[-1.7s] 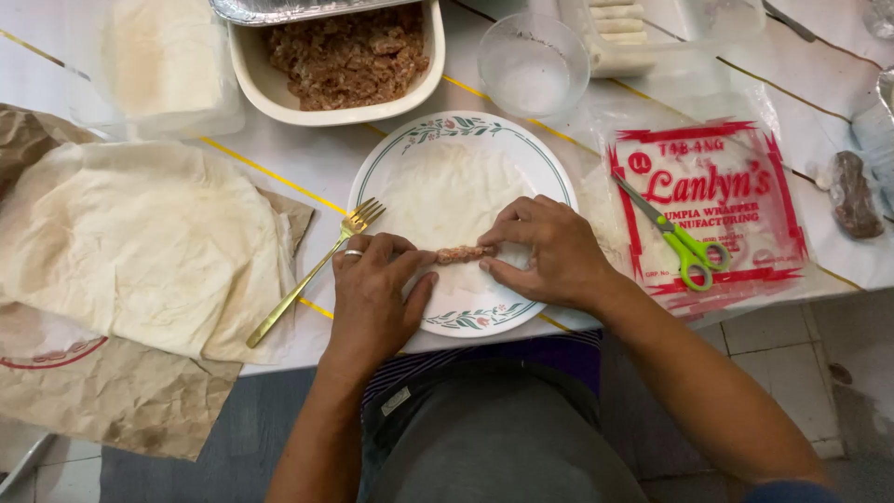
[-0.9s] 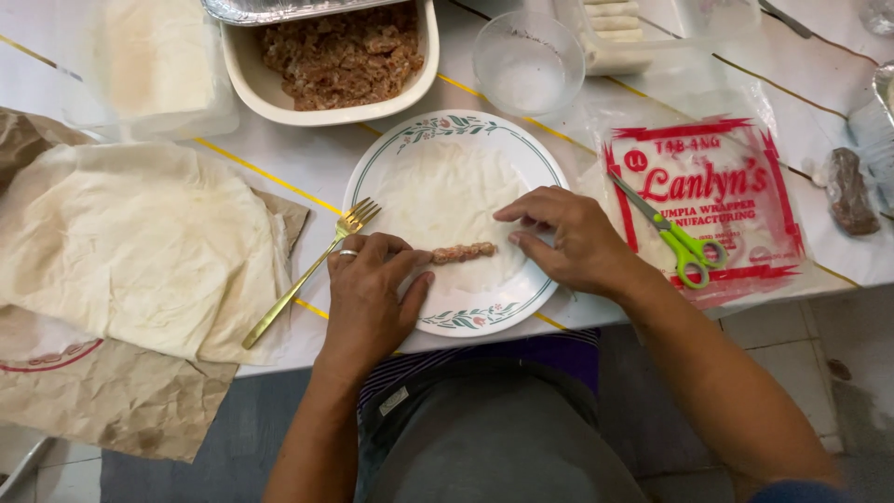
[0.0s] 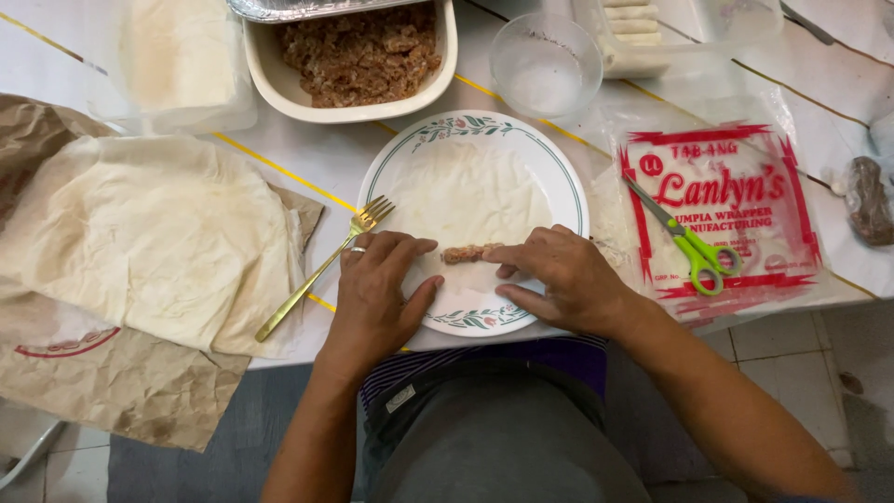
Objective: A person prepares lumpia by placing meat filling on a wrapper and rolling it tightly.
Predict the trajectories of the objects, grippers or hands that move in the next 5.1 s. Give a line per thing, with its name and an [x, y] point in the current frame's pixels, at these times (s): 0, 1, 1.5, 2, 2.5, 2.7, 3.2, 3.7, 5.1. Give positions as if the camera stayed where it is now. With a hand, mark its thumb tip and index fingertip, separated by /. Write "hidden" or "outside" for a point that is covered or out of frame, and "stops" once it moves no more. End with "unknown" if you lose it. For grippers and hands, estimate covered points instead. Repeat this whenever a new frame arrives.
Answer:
thin white lumpia wrapper: [468, 221] [469, 206] [471, 202] [470, 197] [466, 197] stops
left hand: [436, 278]/[434, 245] [460, 268]/[457, 265] [452, 252]/[457, 250] [447, 243]/[452, 233] [444, 238]/[447, 228] [461, 253]/[466, 245] [463, 246]/[464, 239] [461, 242]/[465, 235] [473, 243]/[477, 240]
right hand: [501, 284]/[487, 255] [507, 260]/[495, 236] [510, 271]/[508, 261] [479, 252]/[477, 241] [478, 247]/[472, 235] [477, 247]/[473, 236] [475, 241]/[471, 234] [475, 238]/[471, 234] [498, 245]/[493, 230]

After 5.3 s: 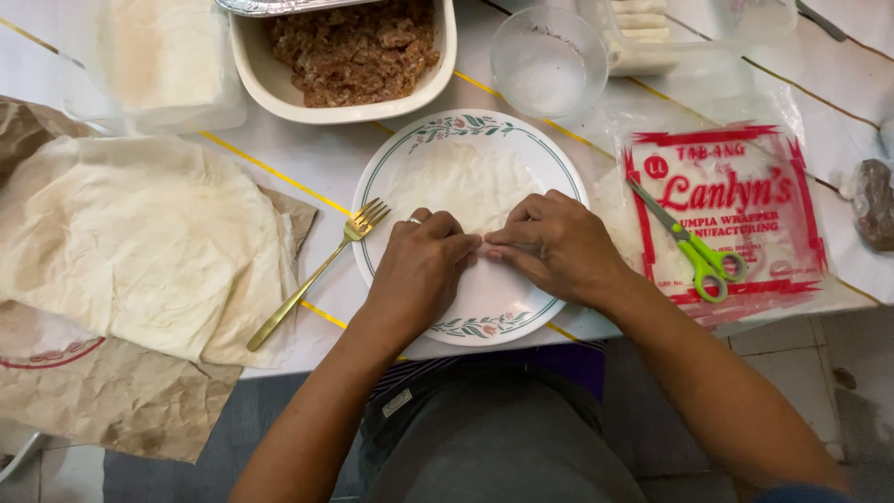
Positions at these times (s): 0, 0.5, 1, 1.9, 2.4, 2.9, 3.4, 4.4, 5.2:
left hand: [471, 252]/[478, 245] [435, 255]/[446, 248] [438, 255]/[449, 235] [427, 261]/[440, 245] [425, 260]/[432, 255] [427, 257]/[438, 250] [473, 256]/[483, 247] stops
right hand: [496, 247]/[494, 239] [495, 241]/[490, 230] [492, 247]/[487, 233] [467, 252]/[463, 238] [463, 251]/[459, 242] [464, 253]/[458, 242] [541, 210]/[533, 177] [525, 218]/[536, 159] [519, 248]/[512, 178]

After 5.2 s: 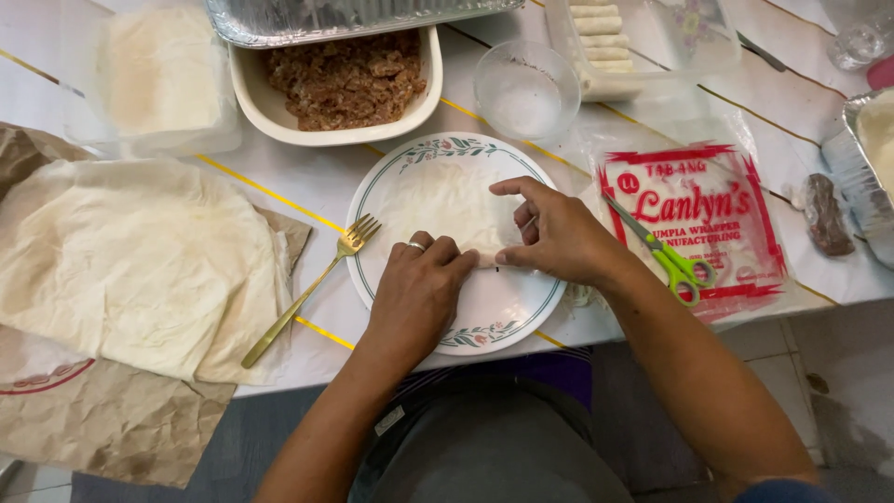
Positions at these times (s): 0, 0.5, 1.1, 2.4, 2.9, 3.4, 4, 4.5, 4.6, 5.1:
thin white lumpia wrapper: [450, 214] [449, 215] [441, 217] [437, 217] [442, 218] [441, 218] [435, 224] stops
left hand: [461, 265]/[476, 258] [460, 266]/[476, 258] [458, 267]/[477, 258] [459, 269]/[471, 260] [457, 271]/[472, 261] [458, 271]/[471, 261] [389, 275]/[397, 259] [312, 267]/[335, 257] [317, 272]/[337, 258] [321, 273]/[335, 252]
right hand: [506, 260]/[497, 195] [510, 257]/[498, 201] [491, 251]/[481, 203] [494, 216]/[472, 185] [485, 247]/[472, 238] [476, 224]/[466, 207] [455, 274]/[451, 258] [449, 285]/[443, 266] stops

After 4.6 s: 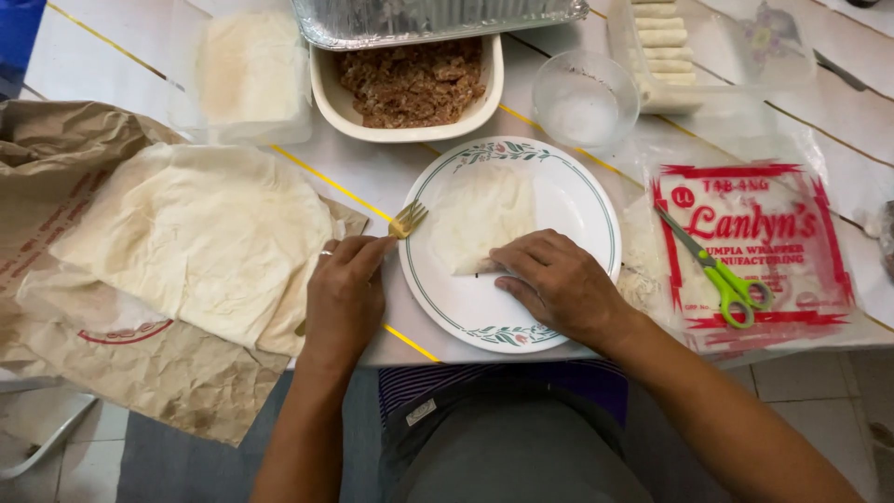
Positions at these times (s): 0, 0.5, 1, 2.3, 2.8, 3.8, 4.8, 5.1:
thin white lumpia wrapper: [486, 222] [487, 220] [489, 219] [493, 217] [492, 216] [494, 217] [525, 227] [505, 223]
gold fork: [365, 263] [371, 261] [261, 257] [265, 268] stops
left hand: [374, 256]/[394, 244] [379, 257]/[394, 238] [277, 252]/[285, 230] [461, 276]/[468, 268] [464, 271]/[469, 267] [470, 275]/[471, 262] [580, 158]/[562, 139] [523, 136]/[533, 132]

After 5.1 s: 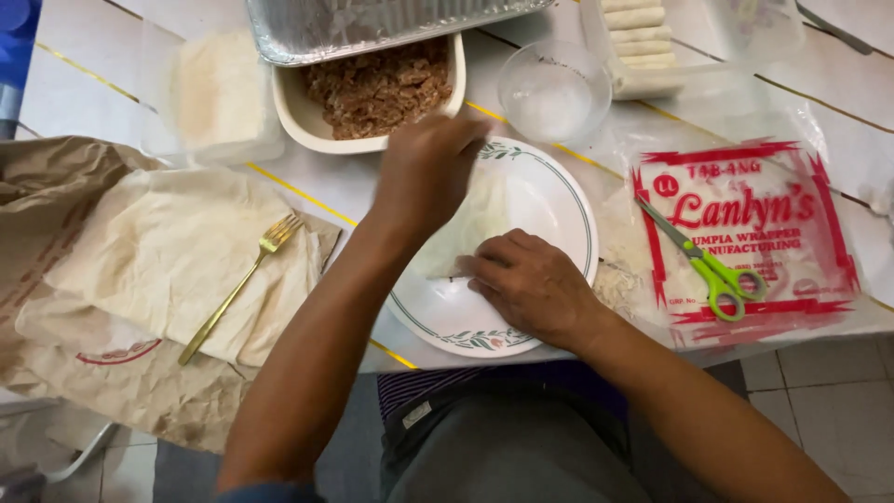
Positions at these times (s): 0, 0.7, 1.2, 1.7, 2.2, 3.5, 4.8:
left hand: [477, 138]/[485, 133] [452, 296]/[444, 267] [449, 295]/[443, 266] [445, 274]/[437, 234] [436, 280]/[425, 238] [426, 275]/[435, 270] [442, 262]/[452, 260]

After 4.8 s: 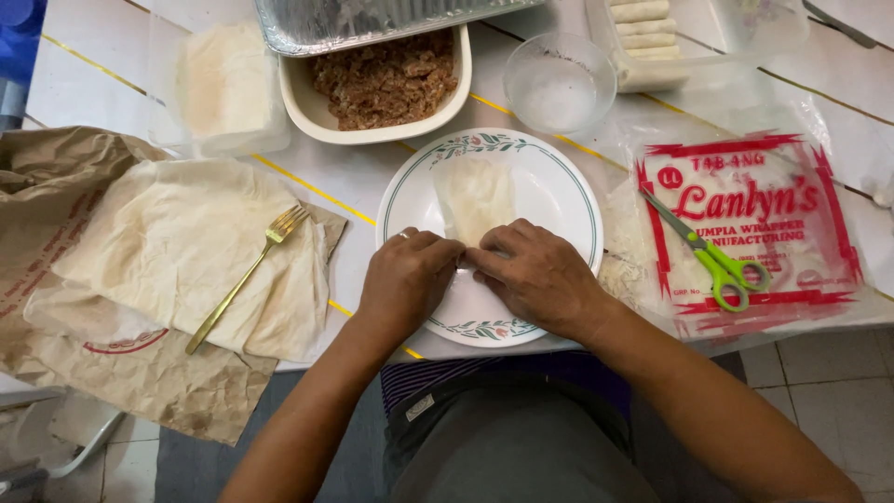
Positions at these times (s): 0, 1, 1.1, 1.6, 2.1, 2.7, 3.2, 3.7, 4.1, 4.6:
left hand: [449, 252]/[459, 250] [465, 257]/[463, 236] [464, 257]/[464, 240] [466, 254]/[479, 244] [465, 278]/[482, 258] [503, 310]/[484, 252] stops
right hand: [473, 269]/[466, 257] [488, 252]/[480, 219] [498, 231]/[487, 205] [475, 218]/[480, 178] [480, 214]/[482, 179] [481, 213]/[483, 179] [487, 208]/[482, 176] [471, 195]/[474, 162] [473, 196]/[474, 158] [481, 161]/[477, 143]

